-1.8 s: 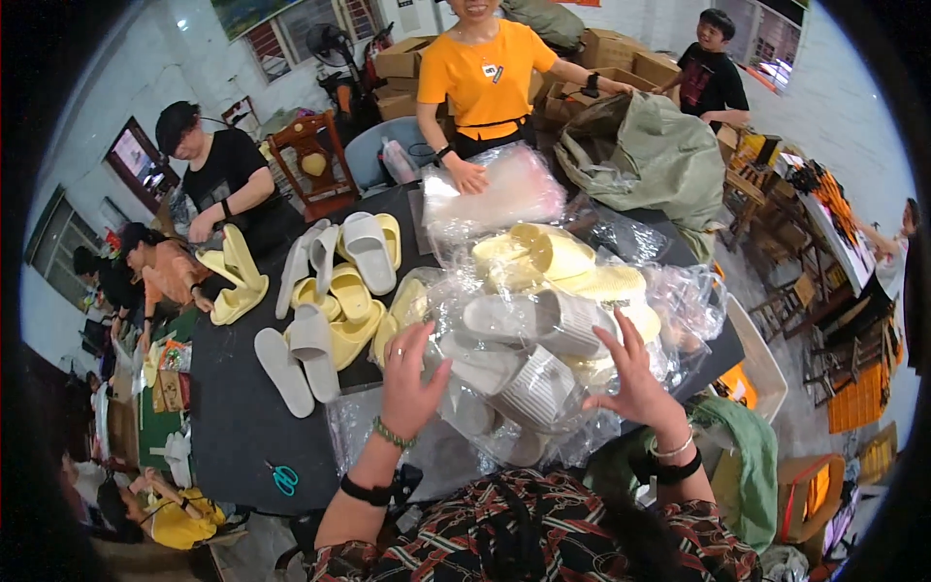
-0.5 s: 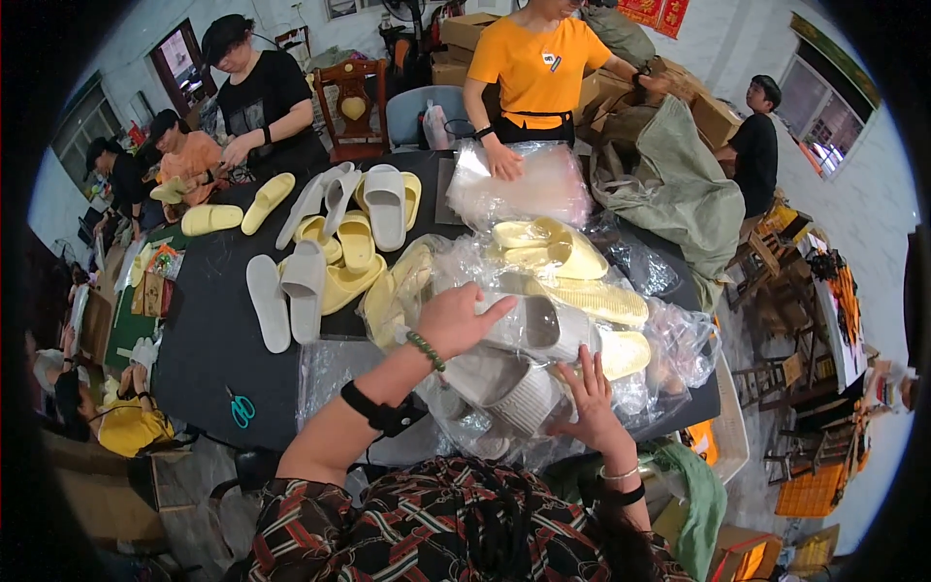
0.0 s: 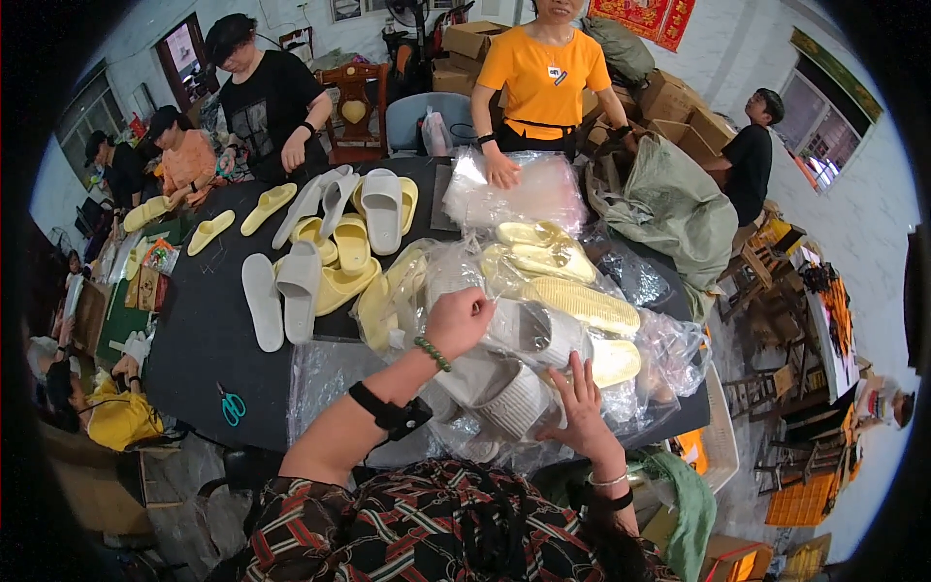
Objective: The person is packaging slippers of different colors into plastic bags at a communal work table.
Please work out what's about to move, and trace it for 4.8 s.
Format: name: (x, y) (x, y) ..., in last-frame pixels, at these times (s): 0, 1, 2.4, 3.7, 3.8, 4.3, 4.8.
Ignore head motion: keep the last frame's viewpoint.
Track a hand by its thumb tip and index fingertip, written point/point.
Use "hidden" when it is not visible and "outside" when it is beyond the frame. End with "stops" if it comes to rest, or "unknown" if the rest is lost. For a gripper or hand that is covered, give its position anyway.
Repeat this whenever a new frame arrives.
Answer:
pair of gray slippers: (512, 364) (499, 360) (293, 401) (347, 413) (348, 413) (343, 408) (350, 405)
clear plastic bag: (509, 367) (491, 363) (288, 402) (345, 411) stops
left hand: (496, 309)/(480, 312) (438, 316)/(438, 320) (215, 377)/(223, 376) (282, 392)/(289, 391) (283, 391)/(289, 388) (277, 382)/(283, 380) (285, 392)/(287, 382)
right hand: (545, 438)/(554, 370) (580, 419)/(602, 396) (373, 440)/(366, 403) (409, 443)/(425, 424) (411, 448)/(429, 423) (419, 438)/(425, 420) (431, 424)/(430, 406)

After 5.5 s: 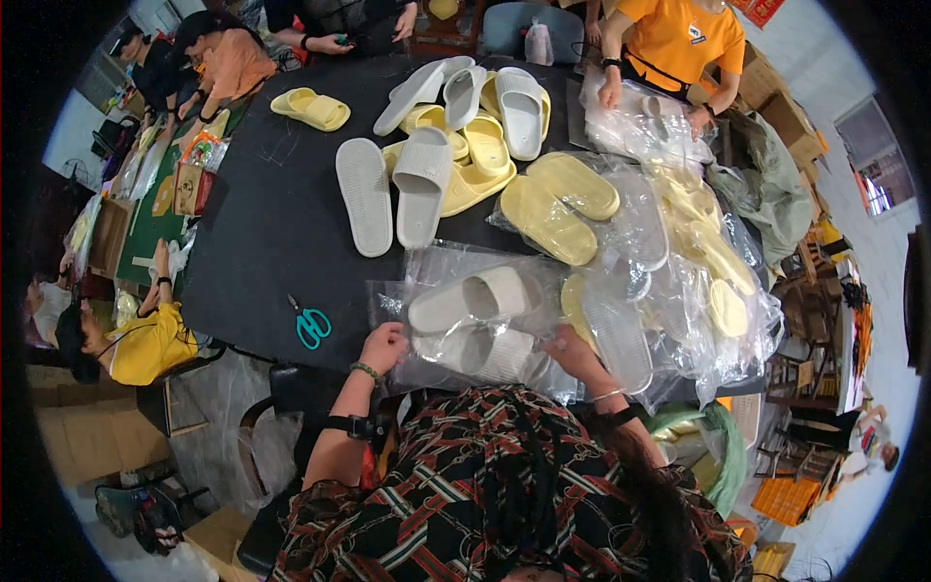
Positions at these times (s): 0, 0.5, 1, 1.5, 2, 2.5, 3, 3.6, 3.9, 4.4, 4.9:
pair of gray slippers: (474, 326) (478, 326) (483, 326) (481, 324) (482, 326) (482, 325) (455, 316) (455, 318) (448, 323) (300, 321) (461, 339)
clear plastic bag: (474, 326) (479, 328) (477, 328) (479, 323) (484, 323) (479, 320) (469, 316) (470, 313) (466, 312) (453, 316) (453, 316)
left hand: (406, 341)/(402, 326) (429, 338)/(413, 322) (430, 322)/(427, 326) (436, 307)/(428, 299) (433, 315)/(418, 293) (437, 301)/(425, 295) (398, 296)/(385, 290) (442, 341)/(459, 305) (447, 327)/(450, 320) (301, 328)/(294, 321) (464, 333)/(461, 330)
right hand: (547, 347)/(557, 330) (545, 357)/(556, 331) (549, 358)/(556, 334) (548, 359)/(557, 332) (537, 353)/(546, 308) (542, 368)/(547, 296) (542, 370)/(542, 299) (536, 376)/(536, 308) (535, 377)/(532, 308) (535, 380)/(535, 307) (529, 380)/(522, 315)

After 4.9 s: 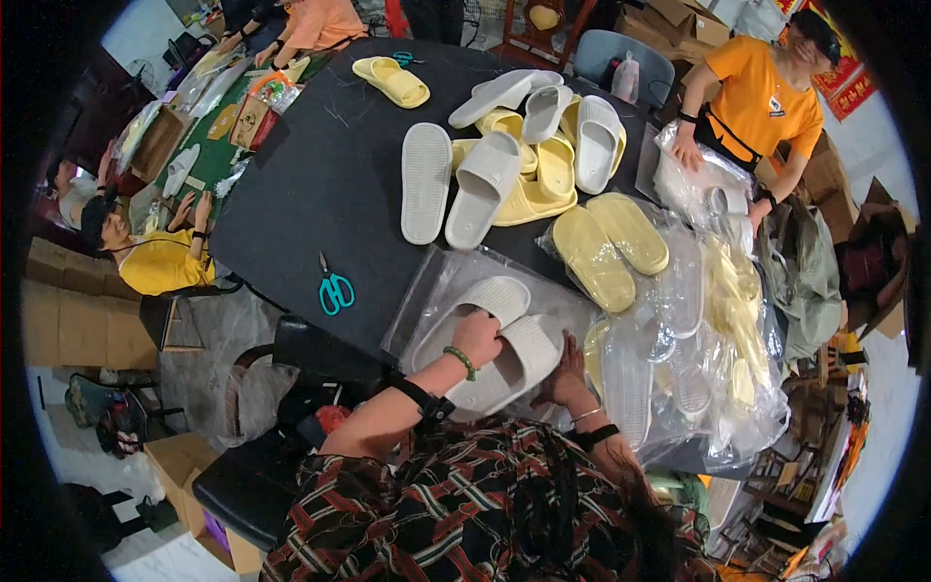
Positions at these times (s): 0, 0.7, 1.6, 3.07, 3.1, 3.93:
pair of gray slippers: (489, 343) (479, 319) (363, 215) (299, 151) stops
gray slipper: (425, 182) (425, 182) (425, 182) (425, 182) (425, 182) (300, 179)
gray slipper: (482, 189) (482, 189) (482, 189) (482, 189) (482, 189) (348, 154)
left hand: (494, 339)/(492, 335) (481, 322)/(480, 318) (352, 209)/(356, 204) (472, 365)/(493, 328) (479, 356)/(497, 323) (406, 174)/(403, 157)
right hand: (537, 404)/(553, 340) (544, 402)/(570, 332) unknown

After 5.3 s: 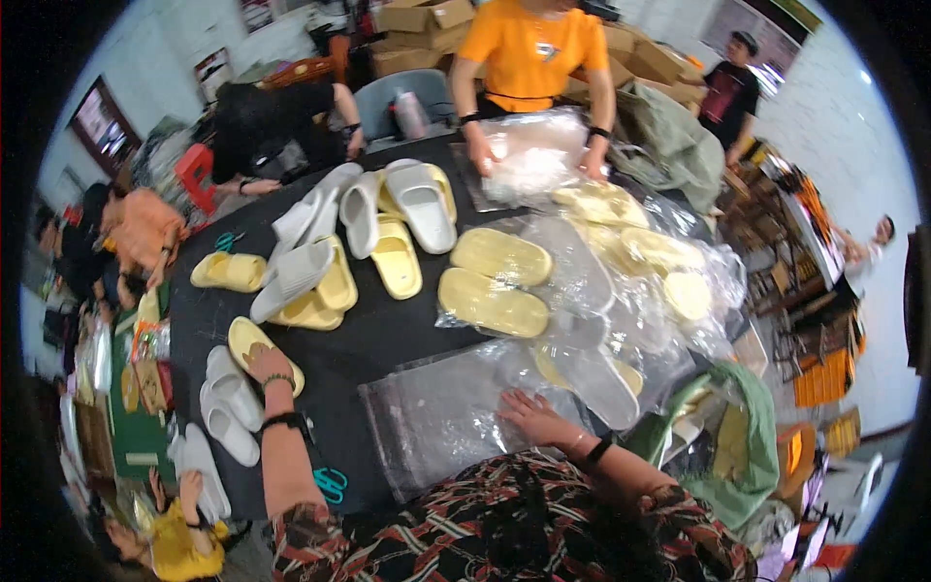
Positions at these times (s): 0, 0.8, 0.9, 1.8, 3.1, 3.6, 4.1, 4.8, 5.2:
pair of yellow slippers: (496, 281) (496, 281) (496, 281) (542, 299) (405, 391) (443, 400) (468, 429) (469, 421) (472, 420)
clear plastic bag: (496, 284) (521, 284) (512, 283) (551, 289) (391, 396) (429, 403) (452, 437) (455, 426) (459, 421)
left hand: (274, 359)/(267, 351) (447, 429)/(448, 409) (446, 430)/(445, 409) (472, 423)/(421, 372) (411, 443)/(412, 432) (409, 466)/(363, 455) (407, 461)/(388, 449) (353, 429)/(340, 429) (374, 410)/(371, 412)
right hand: (518, 432)/(498, 412) (558, 270)/(584, 236) (556, 268)/(577, 236) (553, 179)/(547, 163) (477, 409)/(474, 393) (505, 413)/(500, 399) (538, 421)/(530, 409) (547, 415)/(543, 392) (535, 422)/(515, 362)

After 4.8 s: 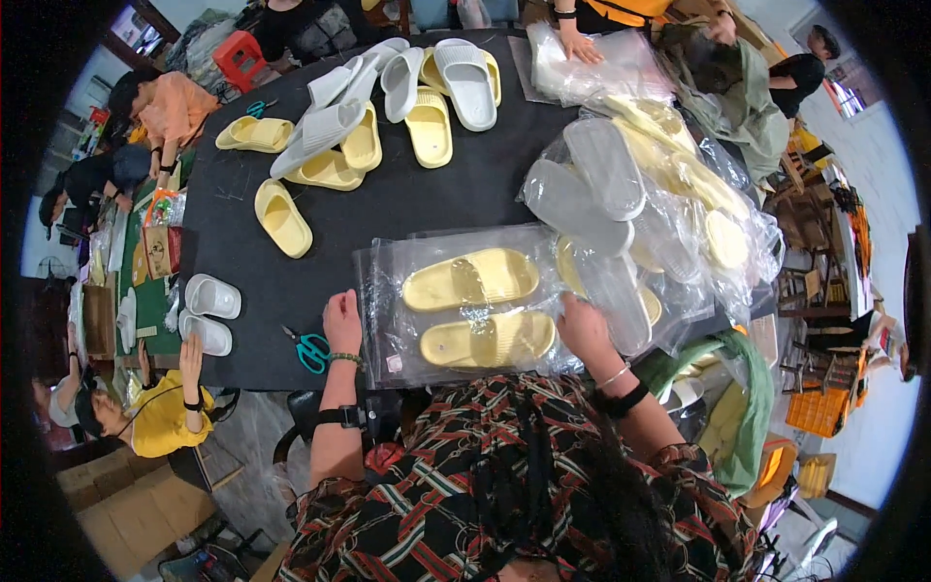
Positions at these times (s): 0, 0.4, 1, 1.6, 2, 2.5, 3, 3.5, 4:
pair of yellow slippers: (479, 308) (483, 308) (472, 309) (472, 309) (472, 309) (478, 306) (463, 306) (283, 296) (468, 312)
left hand: (358, 293)/(346, 293) (385, 278)/(382, 280) (396, 279)/(394, 280) (380, 289)/(396, 298) (408, 321)/(419, 310) (444, 330)/(462, 302) (456, 322)/(455, 293) (283, 297)/(269, 285) (463, 323)/(458, 314)
right hand: (560, 322)/(563, 297) (547, 329)/(541, 258) (550, 334)/(537, 259) (551, 335)/(541, 266) unknown

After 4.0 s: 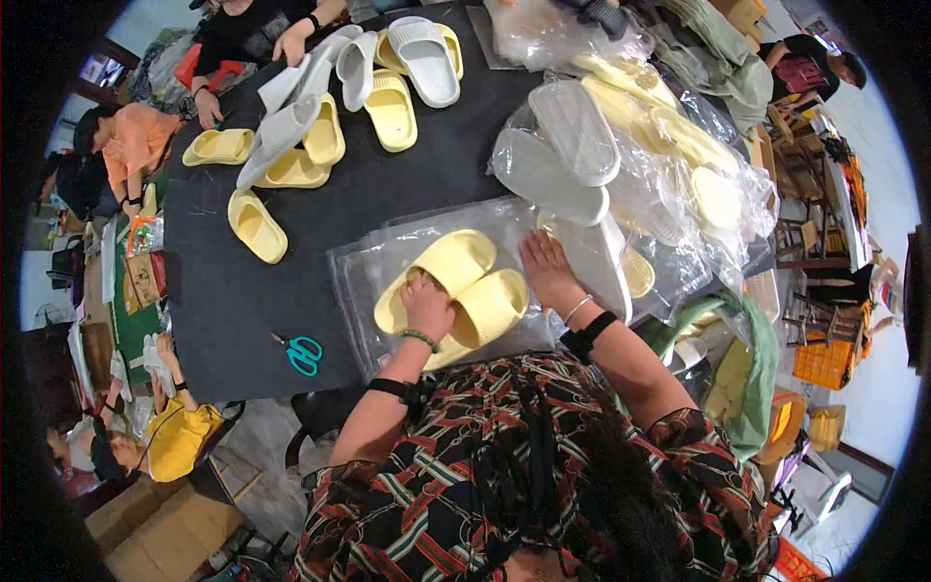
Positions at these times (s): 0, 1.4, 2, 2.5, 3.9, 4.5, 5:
pair of yellow slippers: (452, 297) (218, 291) (194, 290) stops
gray slippers in a clear bag: (560, 154) (560, 154) (560, 154) (557, 152) (430, 221) (421, 221) (414, 215)
left hand: (449, 308)/(444, 299) (215, 293)/(199, 299) (453, 307)/(448, 281) (459, 309)/(456, 286) (356, 264)/(349, 263) (334, 230)/(334, 235) (322, 207)/(323, 200)
right hand: (541, 300)/(525, 242) (539, 332)/(521, 261) (523, 305)/(516, 256) (583, 182)/(617, 177) (567, 248)/(565, 245) (497, 258)/(511, 243) (509, 231)/(510, 228)

